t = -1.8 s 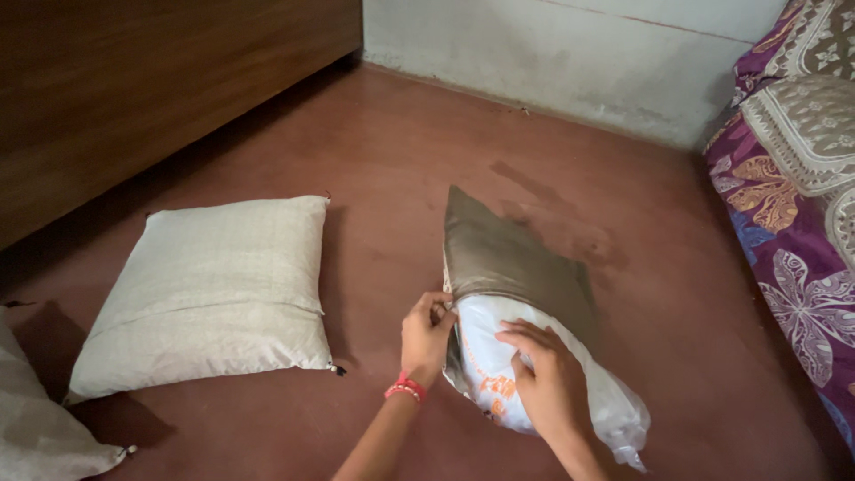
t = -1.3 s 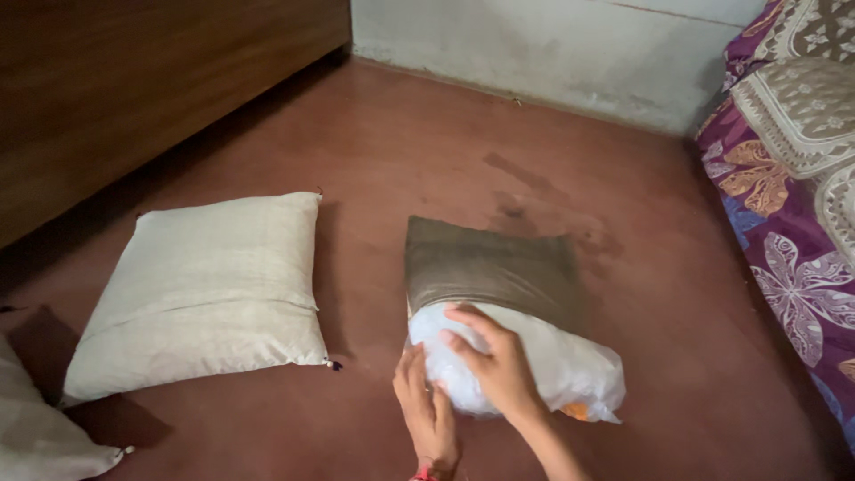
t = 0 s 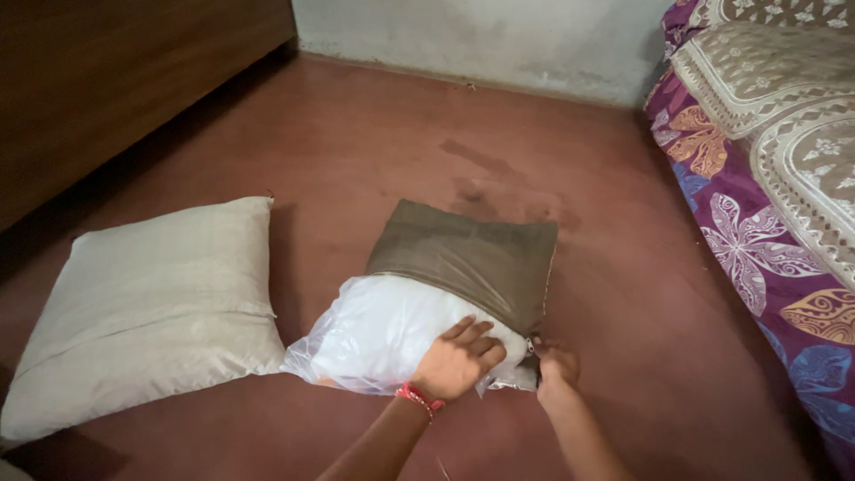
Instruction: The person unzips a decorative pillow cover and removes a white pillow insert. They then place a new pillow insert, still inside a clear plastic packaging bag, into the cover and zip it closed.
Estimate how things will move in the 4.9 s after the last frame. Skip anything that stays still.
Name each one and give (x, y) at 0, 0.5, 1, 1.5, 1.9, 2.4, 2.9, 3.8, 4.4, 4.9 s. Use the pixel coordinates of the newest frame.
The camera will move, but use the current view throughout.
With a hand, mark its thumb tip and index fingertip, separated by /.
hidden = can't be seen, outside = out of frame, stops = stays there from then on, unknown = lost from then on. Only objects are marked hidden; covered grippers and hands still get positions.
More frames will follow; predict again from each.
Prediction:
olive-brown zippered pillow cover: (465, 267) (471, 263) (463, 266) (459, 269) (443, 264) (427, 268) (432, 270) (410, 269) (388, 294) (405, 307)
white pillow insert in plastic bag: (407, 327) (397, 315) (410, 343) (441, 355) (450, 361) (497, 364) (509, 378) (497, 381) (579, 333) (619, 286)
left hand: (486, 360)/(496, 350) (450, 332)/(463, 315) (471, 410)/(503, 360) (409, 291)/(382, 282) (368, 308)/(360, 335) (368, 298)/(366, 319) (362, 288)/(359, 307) (345, 301)/(325, 277) (373, 292)/(341, 276) (382, 368)/(394, 335)
right hand: (535, 340)/(539, 341) (547, 333)/(551, 328) (554, 319)/(555, 321) (515, 330)/(523, 339) (527, 322)/(538, 318) (395, 386)/(445, 308) (437, 394)/(444, 330) (576, 389)/(574, 375) (675, 322)/(669, 305) (700, 265)/(701, 250)

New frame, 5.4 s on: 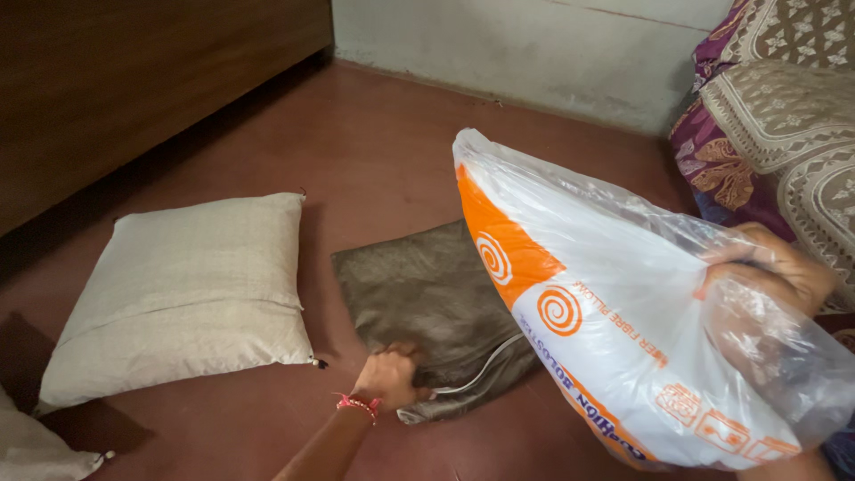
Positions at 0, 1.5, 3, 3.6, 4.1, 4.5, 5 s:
olive-brown zippered pillow cover: (433, 314) (428, 319) (401, 329) stops
white pillow insert in plastic bag: (635, 307) (504, 246) (478, 279) stops
left hand: (430, 398)/(422, 354) (420, 381)/(423, 374) (380, 375)/(388, 368) (375, 379)/(385, 371) (380, 384)/(386, 373) (373, 388)/(384, 371) (369, 379)/(373, 367)
right hand: (694, 293)/(695, 279) (493, 236)/(493, 225) (394, 415)/(392, 393) (400, 383)/(400, 383) (403, 382)/(411, 380) (409, 387)/(402, 375) (397, 400)/(393, 394)

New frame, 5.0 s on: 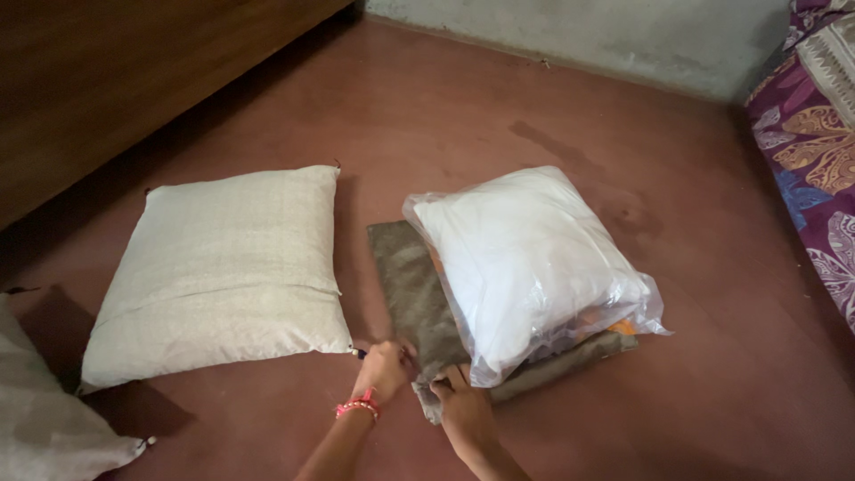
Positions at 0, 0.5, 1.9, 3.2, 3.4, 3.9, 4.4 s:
olive-brown zippered pillow cover: (438, 317) (439, 316) (484, 328) (472, 331) stops
white pillow insert in plastic bag: (526, 267) (526, 267) (515, 232) (522, 236) stops
left hand: (407, 367)/(412, 355) (410, 363)/(414, 356) (436, 279)/(430, 286) (517, 341)/(514, 334) (506, 362)/(504, 348) (550, 338)/(559, 330) (566, 321)/(571, 300)
right hand: (438, 392)/(433, 385) (447, 380)/(448, 378) (554, 359)/(559, 340) (534, 359)/(541, 330) (554, 343)/(551, 336) (602, 324)/(591, 306) (596, 319)/(593, 314)

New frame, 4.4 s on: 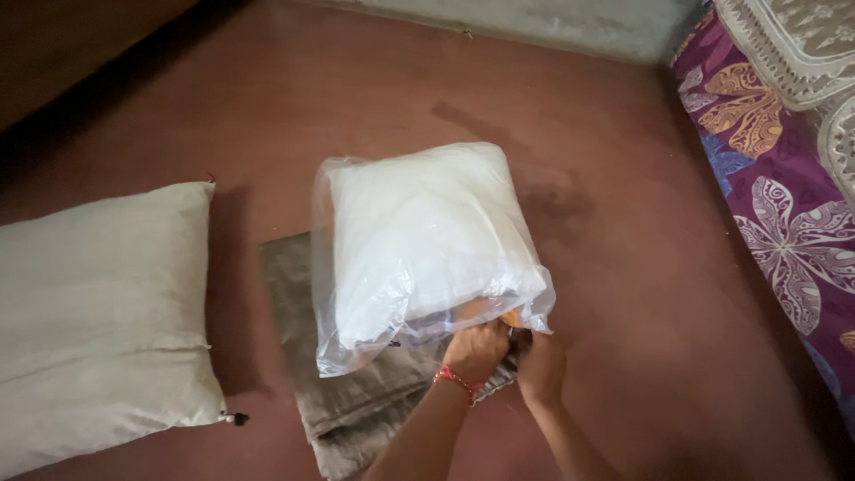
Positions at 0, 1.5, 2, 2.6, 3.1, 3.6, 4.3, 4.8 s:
left hand: (494, 337)/(498, 312) (496, 323)/(499, 310) (497, 314)/(496, 308) (487, 323)/(485, 317) (492, 319)/(488, 319) (494, 331)/(507, 326) (506, 334)/(487, 307) (493, 327)/(480, 304)
right hand: (523, 334)/(521, 328) (514, 341)/(527, 323) (512, 344)/(529, 321) (516, 339)/(529, 318) (508, 341)/(520, 320) (513, 346)/(524, 322) (525, 338)/(535, 308) (517, 334)/(534, 311)

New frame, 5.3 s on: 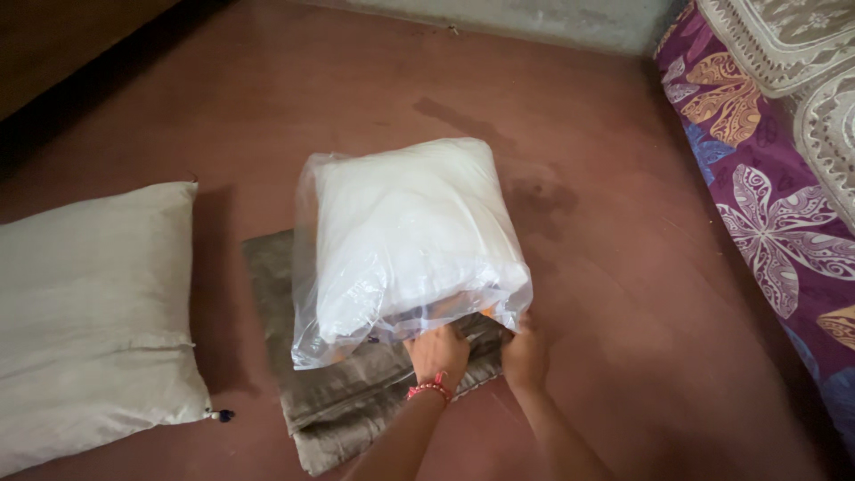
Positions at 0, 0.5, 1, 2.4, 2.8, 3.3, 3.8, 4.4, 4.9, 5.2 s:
olive-brown zippered pillow cover: (377, 369) (380, 371) (378, 370) (340, 361) stops
white pillow insert in plastic bag: (412, 243) (412, 243) (412, 243) (412, 238) (410, 228) (418, 240) (436, 249) (425, 211) (407, 205) (404, 197)
left hand: (456, 335)/(456, 340) (457, 338)/(465, 322) (459, 339)/(462, 331) (419, 328)/(420, 300) (367, 328)/(363, 279) (355, 244)/(336, 209) (376, 207)/(337, 190) (320, 166)/(329, 157) (255, 68)/(280, 91) (220, 49)/(252, 75)
right hand: (508, 327)/(513, 308) (494, 339)/(495, 318) (466, 340)/(480, 340) (497, 274)/(522, 248) (506, 315)/(471, 281) (502, 237)/(492, 207) (489, 214)/(494, 234) (510, 219)/(519, 217) (548, 129)/(545, 119) (573, 91)/(585, 102)

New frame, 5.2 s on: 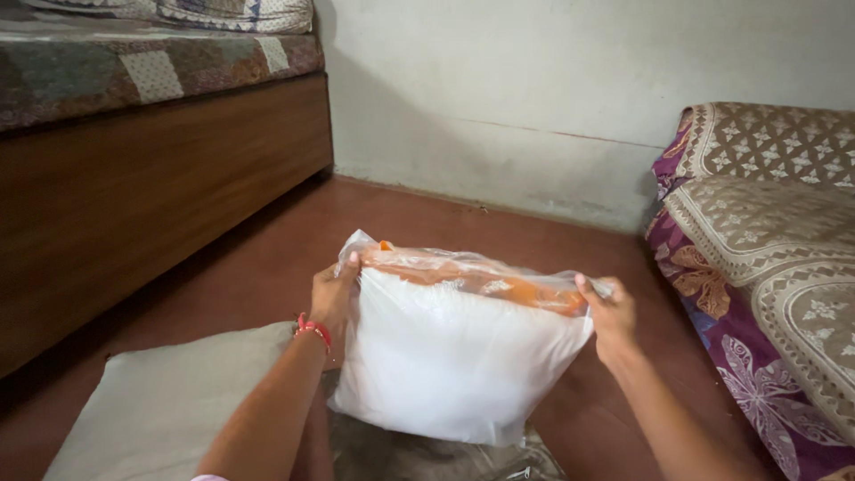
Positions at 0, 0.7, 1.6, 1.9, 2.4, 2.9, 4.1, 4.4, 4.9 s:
white pillow insert in plastic bag: (457, 347) (444, 355) (462, 388) (450, 412) (448, 418) stops
left hand: (355, 255)/(367, 266) (378, 336)/(378, 309) (388, 304)/(374, 302) (389, 325)/(346, 298) (442, 423)/(443, 391) (442, 420)/(441, 392) (468, 474)/(463, 410) (468, 424)/(464, 380) (386, 364)/(345, 361)
right hand: (580, 281)/(588, 288) (545, 325)/(548, 319) (530, 338)/(529, 342) (522, 351)/(547, 339) (442, 417)/(446, 382) (444, 420)/(448, 392) (522, 458)/(520, 450) (547, 424)/(551, 390) (418, 452)/(433, 396)

